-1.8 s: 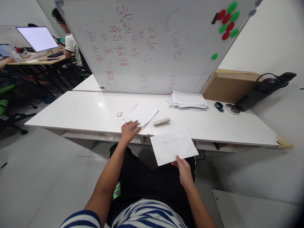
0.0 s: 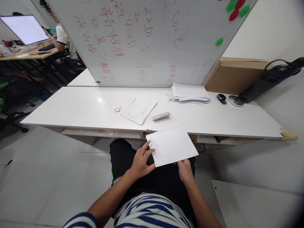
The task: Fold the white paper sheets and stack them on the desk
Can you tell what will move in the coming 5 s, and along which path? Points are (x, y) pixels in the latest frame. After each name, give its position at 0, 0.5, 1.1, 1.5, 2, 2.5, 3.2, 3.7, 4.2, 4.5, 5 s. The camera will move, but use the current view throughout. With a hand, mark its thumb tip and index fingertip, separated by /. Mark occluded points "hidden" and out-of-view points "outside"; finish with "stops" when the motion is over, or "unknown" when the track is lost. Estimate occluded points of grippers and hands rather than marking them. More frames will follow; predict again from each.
white paper sheets: (171, 145) (172, 145) (165, 146) (171, 126) (165, 117) (164, 117) (167, 117) (170, 116) (172, 118) (169, 123) (184, 147)
left hand: (155, 162)/(155, 150) (149, 152)/(144, 143) (150, 147)/(150, 145) (151, 132)/(153, 131) (158, 120)/(158, 117) (152, 117)/(153, 116) (157, 119)/(157, 119) (155, 118)/(155, 121) (156, 120)/(157, 119) (154, 122)/(155, 125) (160, 124)/(160, 115)
right hand: (174, 156)/(174, 159) (174, 156)/(174, 159) (181, 157)/(179, 147) (182, 137)/(181, 131) (174, 123)/(171, 120) (176, 122)/(175, 119) (174, 124)/(174, 122) (180, 121)/(179, 116) (175, 121)/(176, 119) (175, 126)/(175, 124) (191, 151)/(191, 150)

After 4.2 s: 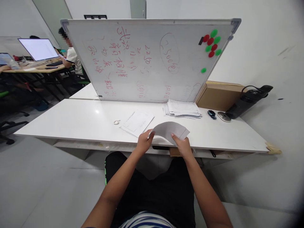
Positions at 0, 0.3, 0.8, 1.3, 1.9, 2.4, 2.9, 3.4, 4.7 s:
white paper sheets: (169, 131) (166, 137) (181, 161) (184, 163) (177, 162) (176, 161) (176, 161) (178, 160) (177, 159)
beige stapler: hidden hidden (158, 131) (161, 136) (158, 136) hidden hidden hidden hidden
left hand: (154, 133)/(155, 132) (152, 136)/(153, 138) (157, 137)/(157, 129) (157, 139)/(163, 134) (155, 135)/(160, 131) (174, 132)/(170, 126) (174, 132)/(170, 126) (174, 134)/(171, 128) (173, 135)/(170, 127)
right hand: (172, 135)/(172, 133) (171, 139)/(172, 138) (188, 166)/(188, 164) (192, 169)/(192, 169) (185, 168)/(186, 168) (185, 165)/(185, 166) stops

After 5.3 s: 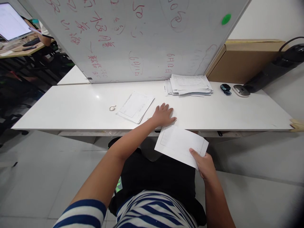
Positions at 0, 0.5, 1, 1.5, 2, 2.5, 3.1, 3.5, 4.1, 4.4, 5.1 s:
white paper sheets: (181, 145) (181, 145) (182, 144) (201, 134) (196, 103) (192, 81) (190, 83) stops
beige stapler: hidden hidden (160, 122) (159, 119) (163, 109) stops
left hand: (177, 118)/(172, 110) (177, 118)/(172, 110) (166, 103)/(169, 103) (162, 121)/(161, 116) (166, 111)/(162, 110) stops
right hand: (190, 150)/(192, 149) (190, 149)/(192, 150) (192, 150)/(194, 150) (206, 143)/(211, 144) unknown

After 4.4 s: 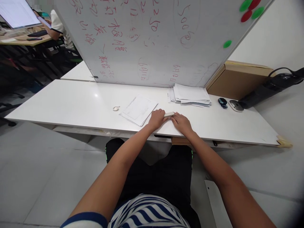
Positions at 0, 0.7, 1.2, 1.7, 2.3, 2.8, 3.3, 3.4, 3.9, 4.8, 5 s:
white paper sheets: (139, 110) (139, 110) (139, 110) (139, 110) (139, 110) (140, 110) (144, 109) (141, 105) (136, 112) (152, 133) (152, 134)
left hand: (170, 117)/(164, 116) (170, 117)/(164, 116) (170, 118)/(165, 117) (170, 119)/(166, 117) (160, 113)/(160, 110) (147, 122)/(141, 113) (138, 111)/(137, 116) (135, 110)/(135, 114) (134, 125)/(133, 126) (153, 149)/(154, 150) (153, 149)/(153, 150)
right hand: (172, 119)/(170, 117) (174, 118)/(173, 109) (175, 118)/(171, 112) (176, 119)/(170, 113) (177, 120)/(171, 113) (178, 120)/(171, 114) (178, 119)/(172, 113) (178, 119)/(172, 113) (173, 129)/(172, 120) (158, 149)/(153, 139) (159, 148)/(151, 142)

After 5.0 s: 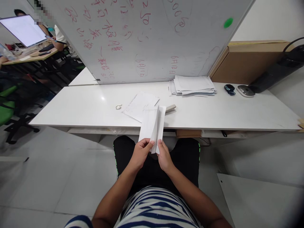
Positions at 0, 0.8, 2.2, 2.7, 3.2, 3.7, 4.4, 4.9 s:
white paper sheets: (152, 127) (150, 132) (89, 149) (135, 127) (155, 127) (149, 140) (142, 144) (145, 144)
left hand: (154, 141)/(155, 143) (154, 140)/(151, 135) (111, 159)/(113, 153) (136, 147)/(143, 138) (152, 151)/(152, 139) (134, 137)/(133, 133) (129, 141)/(129, 138) (135, 142)/(134, 139)
right hand: (160, 140)/(153, 135) (158, 143)/(152, 139) (147, 110)/(143, 112) (146, 140)/(144, 138) (159, 137)/(157, 144) (157, 148)/(158, 154) (160, 145)/(164, 155) (164, 139)/(158, 135)

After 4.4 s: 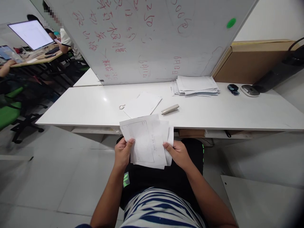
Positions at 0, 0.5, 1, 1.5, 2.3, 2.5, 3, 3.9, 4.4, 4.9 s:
white paper sheets: (147, 141) (151, 141) (157, 147) (172, 102) (173, 105) (173, 106) (174, 106) (178, 107) (182, 115) (190, 123)
left hand: (133, 139)/(133, 136) (139, 140)/(138, 138) (150, 143)/(143, 136) (168, 106)/(167, 102) (166, 109)/(165, 108) (166, 112)/(166, 108) (169, 114)/(167, 111) (169, 115)/(168, 116) (177, 126)/(176, 123) (188, 131)/(180, 120)
right hand: (165, 144)/(168, 153) (169, 137)/(162, 133) (163, 140)/(163, 132) (178, 106)/(176, 103) (173, 110)/(174, 107) (172, 112)/(173, 109) (173, 115)/(174, 110) (174, 116)/(174, 110) (188, 133)/(187, 127) unknown

